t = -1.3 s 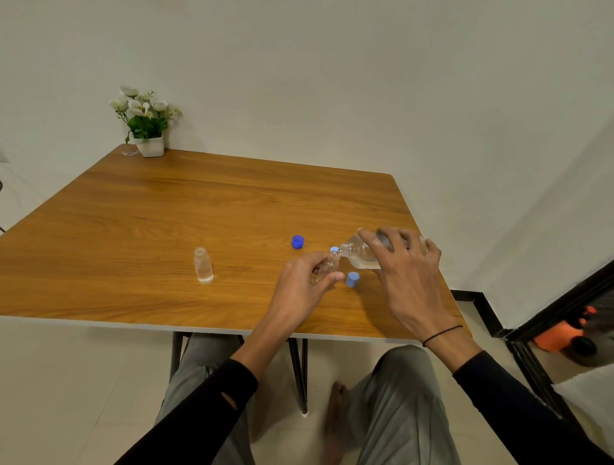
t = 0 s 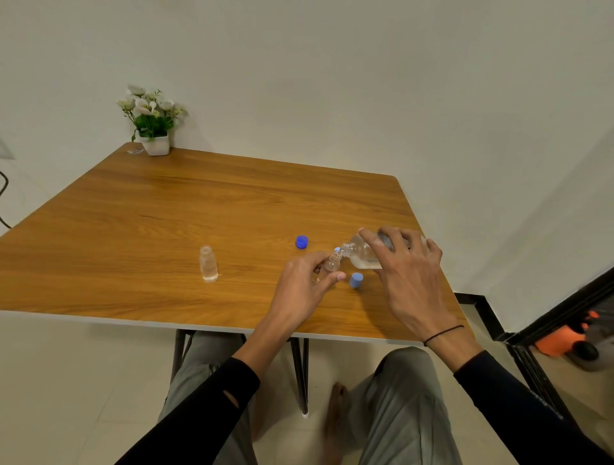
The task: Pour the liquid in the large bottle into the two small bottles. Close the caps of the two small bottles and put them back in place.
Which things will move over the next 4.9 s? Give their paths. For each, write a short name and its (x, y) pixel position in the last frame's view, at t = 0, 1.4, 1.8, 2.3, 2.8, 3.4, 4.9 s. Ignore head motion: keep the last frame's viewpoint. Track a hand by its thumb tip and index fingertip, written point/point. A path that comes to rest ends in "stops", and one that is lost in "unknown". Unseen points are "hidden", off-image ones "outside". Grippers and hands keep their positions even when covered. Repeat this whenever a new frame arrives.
large clear bottle with blue label: (377, 249) (360, 247) (341, 236) (269, 197) stops
small clear bottle: (328, 267) (298, 259) (259, 263) (257, 264) (259, 265) (270, 267) (272, 263)
small light blue cap: (338, 251) (338, 251) hidden hidden hidden (287, 251) (270, 249)
left hand: (344, 271)/(338, 267) (312, 263)/(306, 250) (272, 265)/(263, 252) (270, 270)/(261, 251) (275, 272)/(261, 249) (280, 273)/(277, 252) (279, 272)/(278, 258)
right hand: (382, 273)/(368, 230) (351, 268)/(370, 221) (319, 245)/(355, 210) (255, 203)/(280, 174) (297, 219)/(308, 194) (293, 256)/(282, 248) (270, 248)/(274, 246)

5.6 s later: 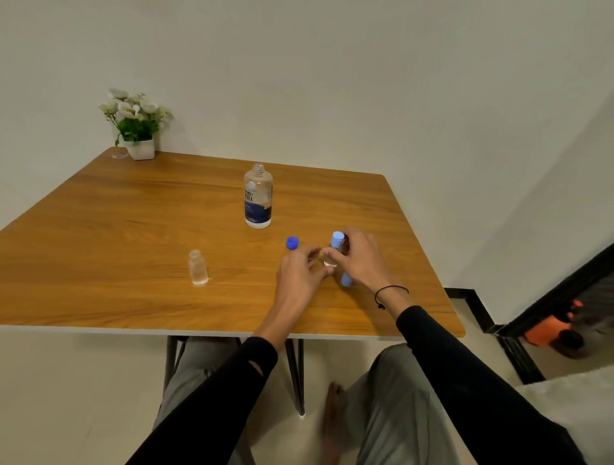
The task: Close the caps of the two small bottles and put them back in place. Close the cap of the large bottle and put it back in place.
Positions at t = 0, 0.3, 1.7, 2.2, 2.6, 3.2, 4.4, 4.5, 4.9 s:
small clear bottle: (332, 254) (332, 254) (332, 254) (332, 254) (342, 241) (355, 225) (363, 167) stops
small clear bottle: (198, 268) (198, 268) (202, 271) (202, 269) (247, 267) (328, 224) (344, 164) stops
small light blue cap: (338, 239) (336, 239) (336, 239) (336, 239) (347, 226) (361, 210) (367, 155) stops
small light blue cap: (346, 281) (348, 279) (196, 255) (194, 254) (246, 250) (330, 208) (347, 152) stops
left hand: (333, 269)/(324, 248) (309, 275)/(301, 257) (208, 273)/(199, 262) (207, 272)/(199, 264) (253, 268)/(244, 257) (329, 223)/(329, 220) (344, 195)/(338, 187) (334, 205)/(333, 198) (252, 227)/(244, 220)
right hand: (323, 251)/(340, 249) (335, 282)/(349, 275) (196, 256)/(193, 249) (197, 253)/(192, 247) (312, 246)/(327, 237) (353, 220)/(356, 222) (346, 198)/(348, 185) (334, 208)/(332, 195) (279, 247)/(276, 239)

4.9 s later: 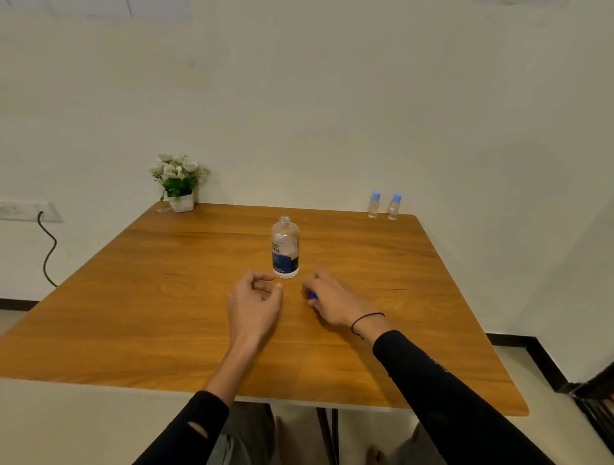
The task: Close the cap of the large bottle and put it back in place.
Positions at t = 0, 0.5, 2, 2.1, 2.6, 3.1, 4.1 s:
dark blue cap: (313, 296) (299, 218) (286, 215) stops
left hand: (279, 283)/(271, 276) (296, 245)/(264, 213) (301, 242)/(285, 227) (300, 241)/(280, 226) (300, 241)/(278, 225) (300, 243)/(282, 227) (299, 243)/(278, 229)
right hand: (307, 301)/(304, 292) (296, 219)/(295, 213) (273, 218)/(292, 210) (271, 224)/(277, 209) (283, 216)/(281, 212) (277, 215)/(286, 206) (282, 213)/(288, 210)

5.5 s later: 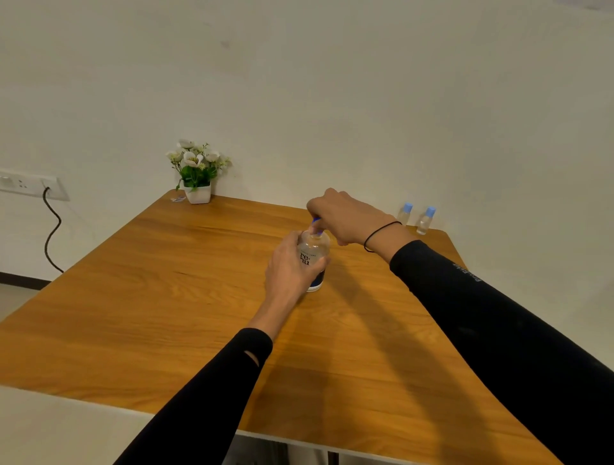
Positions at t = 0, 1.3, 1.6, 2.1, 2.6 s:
large clear bottle with blue label: (313, 259) (312, 258) (285, 255) (234, 216) (237, 180)
dark blue cap: (316, 223) (315, 226) (286, 222) (233, 187) (236, 155)
left hand: (331, 256)/(309, 236) (330, 257)/(306, 237) (303, 252)/(273, 232) (234, 227)/(220, 209) (234, 194)/(225, 181)
right hand: (322, 223)/(323, 220) (319, 224)/(325, 213) (281, 292)/(290, 243) (232, 227)/(243, 212) (233, 196)/(247, 192)

